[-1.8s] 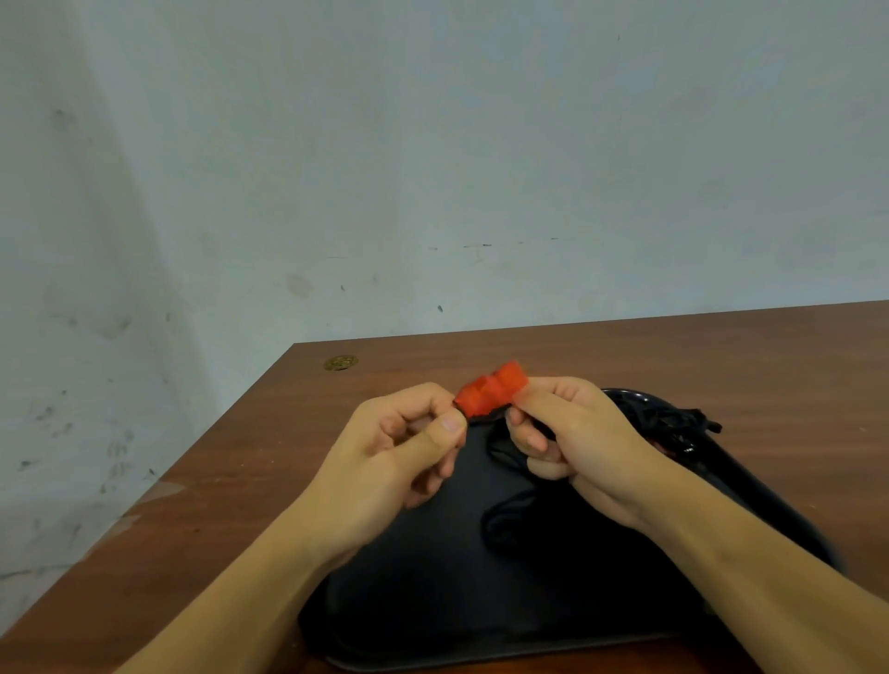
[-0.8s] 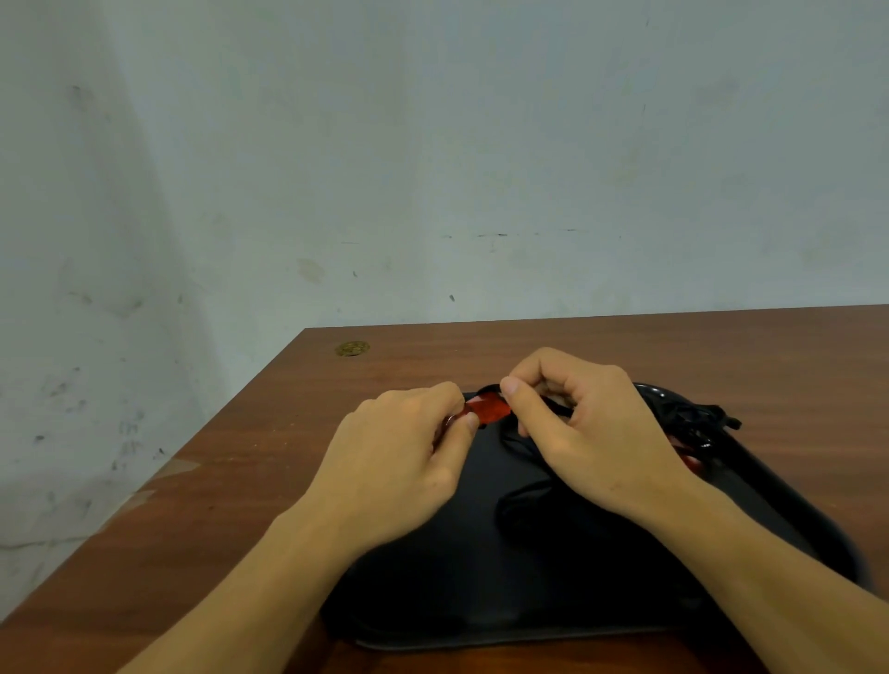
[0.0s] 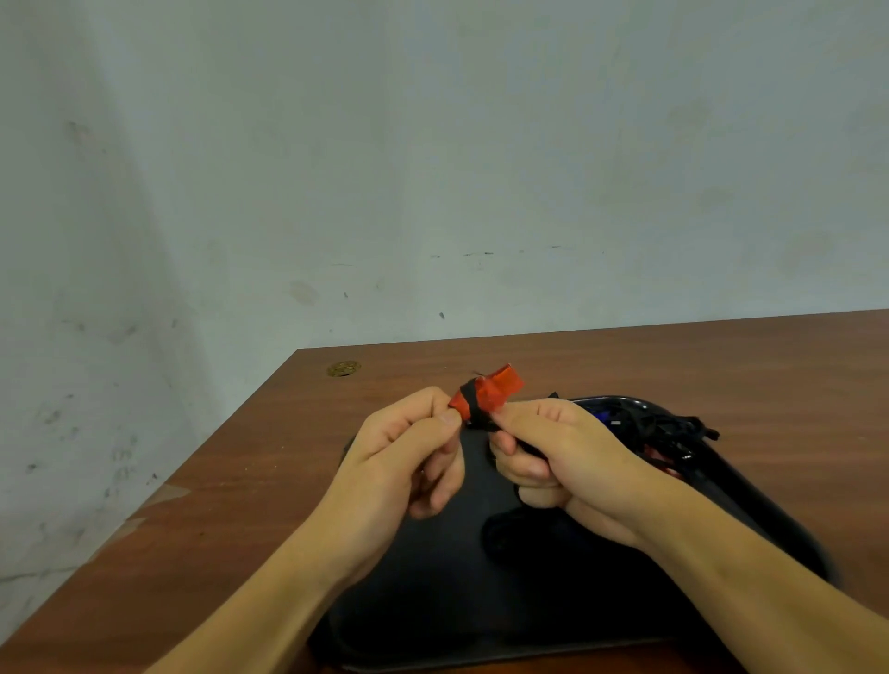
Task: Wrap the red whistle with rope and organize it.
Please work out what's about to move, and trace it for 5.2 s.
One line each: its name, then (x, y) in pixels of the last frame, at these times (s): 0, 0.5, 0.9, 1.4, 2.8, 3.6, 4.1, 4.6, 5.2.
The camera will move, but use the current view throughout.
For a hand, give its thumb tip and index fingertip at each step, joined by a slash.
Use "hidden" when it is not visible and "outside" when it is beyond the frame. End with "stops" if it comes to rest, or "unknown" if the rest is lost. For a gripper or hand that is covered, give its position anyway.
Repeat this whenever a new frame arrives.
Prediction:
red whistle with black cord: (485, 395) (537, 466) (504, 478) (460, 404) (502, 470) (459, 379) (498, 427) (506, 446) (460, 424)
left hand: (461, 419)/(440, 462) (500, 465)/(464, 506) (488, 470)/(450, 499) (442, 403)/(412, 447) (484, 466)/(443, 491) (434, 394)/(421, 438) (461, 434)/(432, 471) (470, 441)/(442, 478) (447, 426)/(411, 456)
right hand: (485, 408)/(511, 457) (483, 409)/(522, 456) (482, 417)/(525, 462) (474, 411)/(480, 450) (489, 390)/(516, 437) (469, 413)/(461, 457) (476, 402)/(504, 448) (487, 391)/(511, 433) (456, 446)/(481, 456)

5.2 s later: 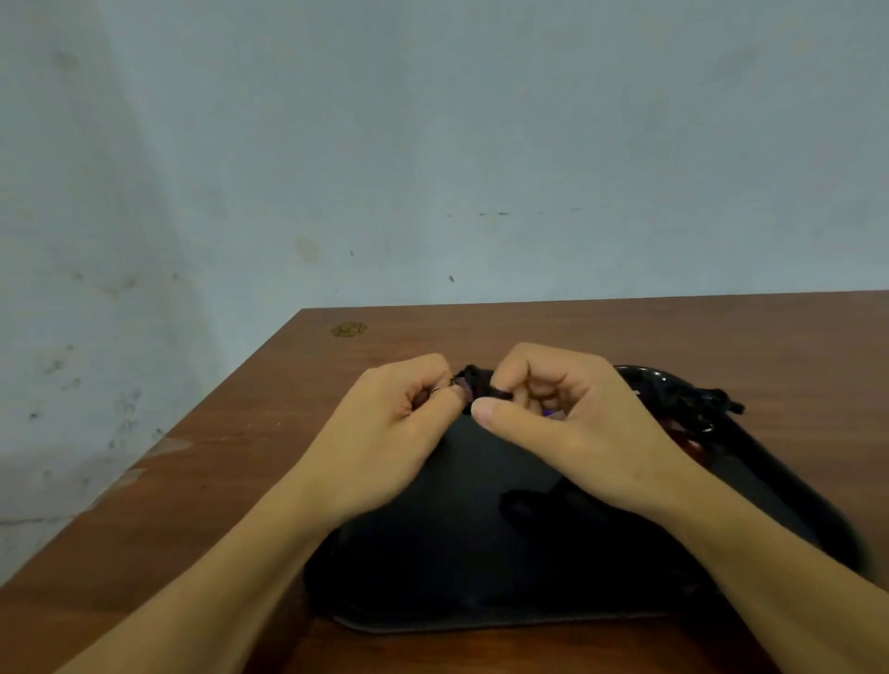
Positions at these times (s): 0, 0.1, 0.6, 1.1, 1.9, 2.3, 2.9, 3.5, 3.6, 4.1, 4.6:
red whistle with black cord: (476, 384) (476, 378) (469, 343) (490, 343) (491, 346) (494, 340) (507, 346) (495, 358) (497, 362) (500, 379) (491, 365)
left hand: (462, 386)/(422, 416) (458, 373)/(420, 410) (443, 344)/(425, 394) (474, 362)/(461, 405) (477, 360)/(472, 398) (485, 364)/(465, 404) (504, 361)/(499, 400) (506, 384)/(473, 417) (510, 392)/(481, 419) (504, 394)/(539, 306) (494, 394)/(513, 312)
right hand: (472, 406)/(498, 417) (474, 413)/(490, 410) (504, 363)/(479, 344) (522, 330)/(504, 366) (514, 343)/(515, 330) (517, 339)/(517, 317) (527, 330)/(520, 317) (513, 342)/(505, 325) (513, 344)/(505, 331) (513, 339)/(490, 347) (510, 345)/(481, 355)

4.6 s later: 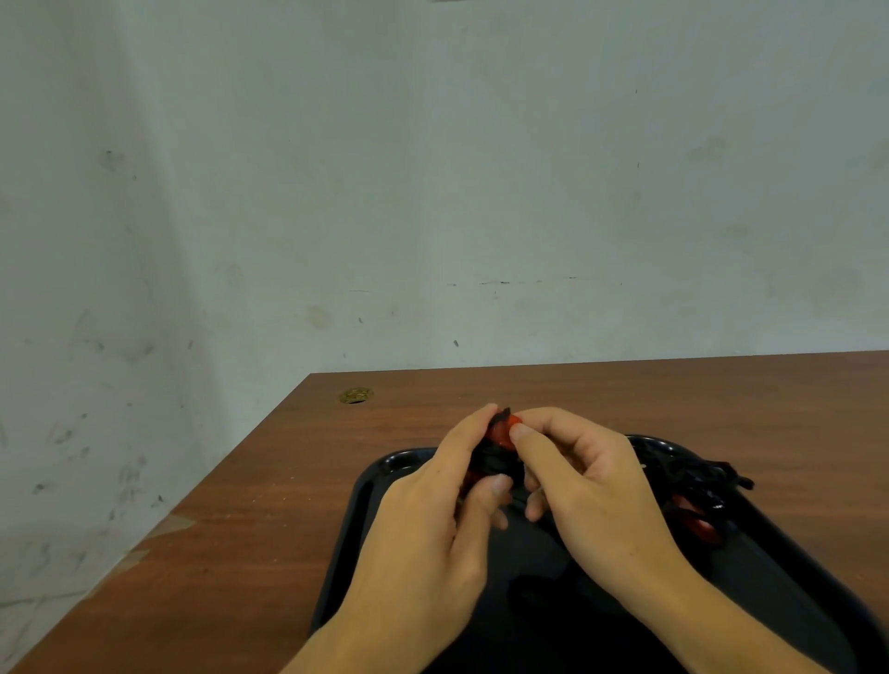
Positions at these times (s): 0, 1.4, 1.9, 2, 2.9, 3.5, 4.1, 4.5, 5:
red whistle with black cord: (495, 449) (497, 450) (466, 430) (464, 426) (492, 432) (525, 516) (514, 468) (480, 430) (507, 450)
left hand: (498, 477)/(514, 398) (502, 470)/(516, 411) (474, 443)/(510, 412) (469, 440)/(505, 411) (499, 456)/(534, 418) (533, 543)/(566, 497) (517, 479)/(541, 441) (492, 446)/(520, 424) (505, 484)/(533, 410)
right hand: (512, 428)/(485, 439) (512, 423)/(491, 450) (483, 447)/(483, 441) (495, 444)/(494, 450) (525, 436)/(560, 481) (503, 435)/(525, 477) (525, 413)/(516, 441) (536, 434)/(571, 474) (528, 422)/(519, 437)

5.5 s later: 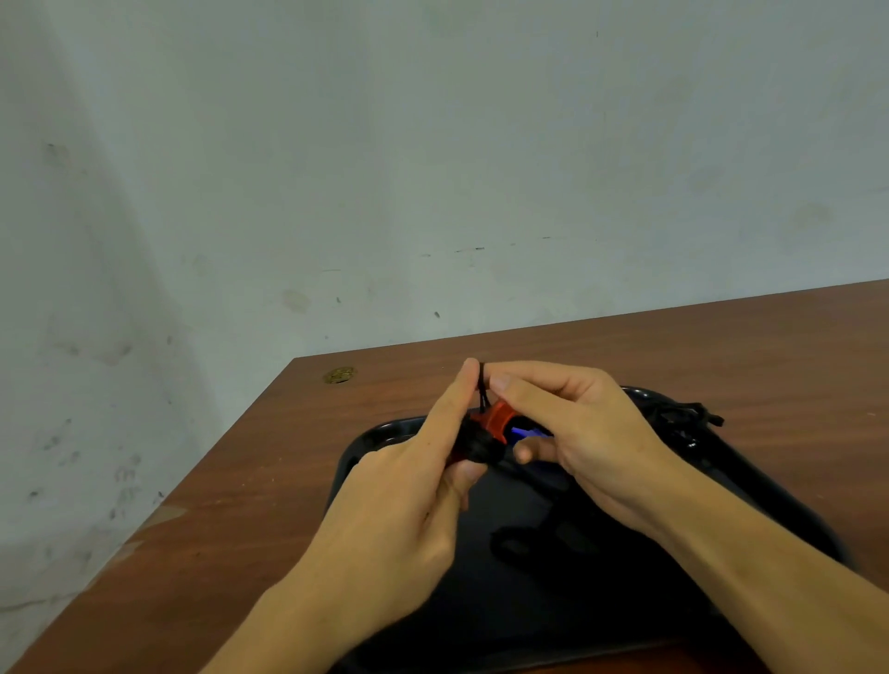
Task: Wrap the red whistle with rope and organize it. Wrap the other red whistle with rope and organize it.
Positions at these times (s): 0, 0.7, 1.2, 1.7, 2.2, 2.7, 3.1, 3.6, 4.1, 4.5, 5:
red whistle with black cord: (483, 435) (470, 430) (466, 418) (445, 402) (448, 404) (445, 407) (440, 424) (400, 486) (419, 519) (424, 556) (424, 556)
red whistle with black cord: (666, 458) (666, 458) (666, 458) (666, 458) (666, 458) (666, 458) (666, 458) (666, 458) (666, 458) (666, 458) (644, 460)
left hand: (483, 459)/(476, 346) (465, 448)/(488, 379) (462, 440)/(484, 379) (444, 423)/(447, 387) (445, 425)/(452, 396) (445, 427)/(452, 397) (438, 401)/(455, 407) (420, 482)/(396, 490) (452, 507)/(409, 531) (459, 461)/(391, 482) (465, 407)/(435, 446)
right hand: (494, 380)/(465, 373) (489, 395)/(470, 388) (487, 391)/(476, 360) (477, 402)/(456, 379) (472, 405)/(468, 398) (460, 422)/(455, 409) (463, 423)/(442, 404) (486, 400)/(471, 355) (483, 420)/(466, 392) (512, 397)/(494, 380) (522, 492)/(539, 501)

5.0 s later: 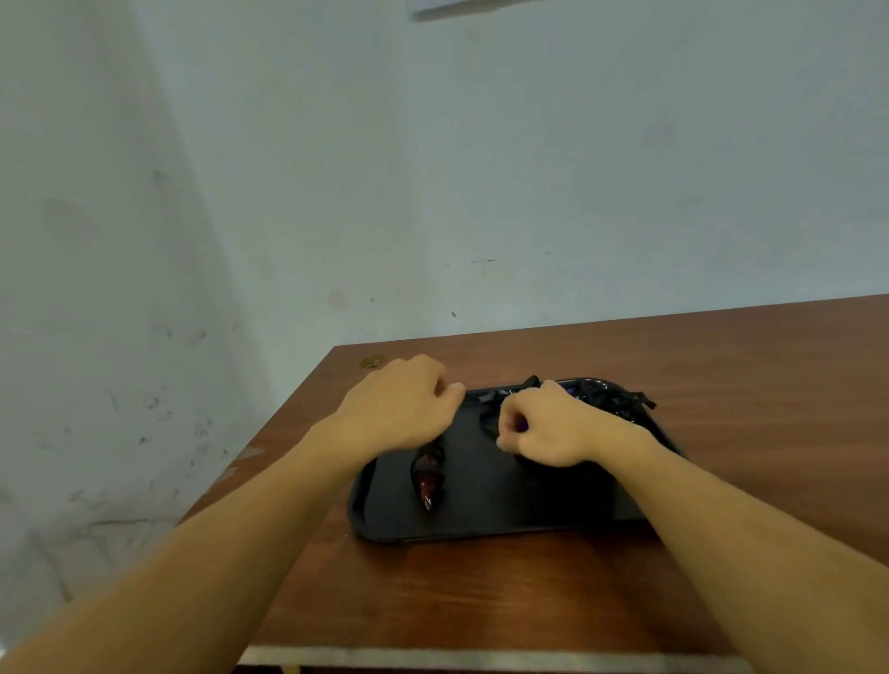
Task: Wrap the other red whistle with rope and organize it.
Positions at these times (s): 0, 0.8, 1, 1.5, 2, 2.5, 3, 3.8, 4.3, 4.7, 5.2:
red whistle with black cord: (587, 428) (556, 427) (561, 426) (570, 437) (571, 380) (536, 348) (482, 336) (464, 349) (492, 404) (483, 391) (470, 373)
left hand: (458, 381)/(438, 406) (544, 269)/(554, 286) (527, 217)/(540, 232) (554, 323)/(570, 336) (522, 232)/(544, 240) (560, 346)/(552, 381) (480, 331)/(490, 366) (442, 344)/(448, 364) (467, 395)/(466, 394) (459, 378)/(457, 397) (446, 375)/(456, 383)
right hand: (497, 442)/(508, 448) (540, 269)/(514, 309) (545, 289)/(530, 325) (592, 215)/(570, 208) (534, 260)/(520, 305) (559, 265)/(514, 297) (490, 334)/(462, 336) (445, 359)/(441, 374) (463, 376)/(484, 390) (449, 359)/(460, 362) (481, 331)/(458, 369)

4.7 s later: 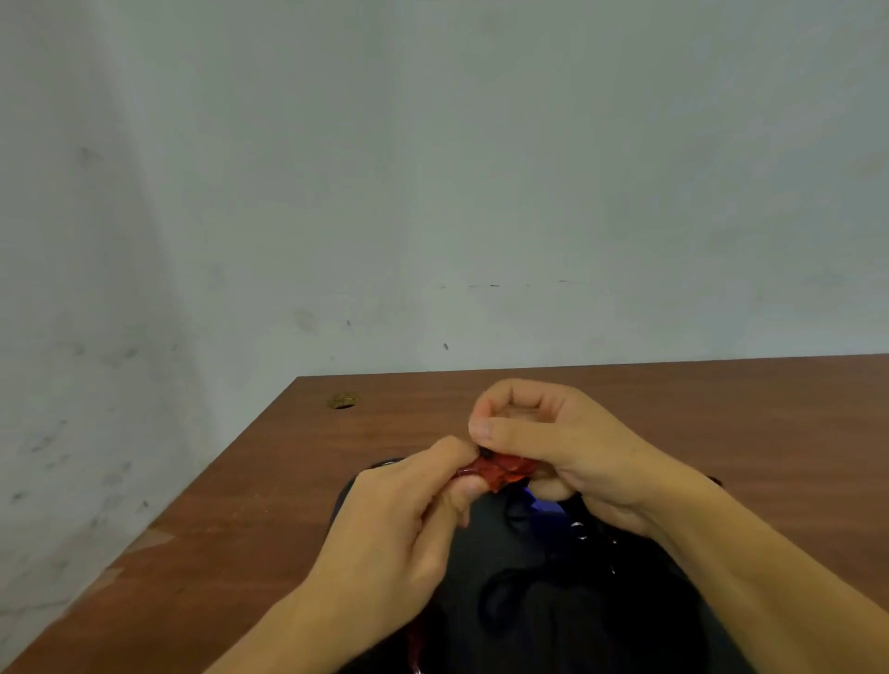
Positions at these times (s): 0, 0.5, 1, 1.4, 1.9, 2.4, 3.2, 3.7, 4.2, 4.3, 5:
red whistle with black cord: (499, 470) (478, 443) (463, 439) (456, 432) (451, 453) (526, 508) (453, 443) (487, 501) (504, 489) (486, 461) (432, 441)
left hand: (481, 470)/(476, 499) (459, 461)/(471, 472) (450, 456)/(470, 418) (436, 452)/(458, 440) (436, 466)/(423, 476) (494, 507)/(478, 539) (431, 451)/(438, 476) (471, 502)/(458, 509) (465, 494)/(468, 527) (453, 479)/(461, 500) (408, 448)/(408, 474)
right hand: (466, 437)/(480, 439) (515, 392)/(474, 448) (487, 427)/(475, 473) (470, 465)/(454, 485) (485, 441)/(486, 471) (491, 447)/(513, 491) (481, 461)/(474, 485) (481, 446)/(493, 469) (497, 447)/(519, 486) (500, 450)/(505, 480) (460, 484)/(448, 480)

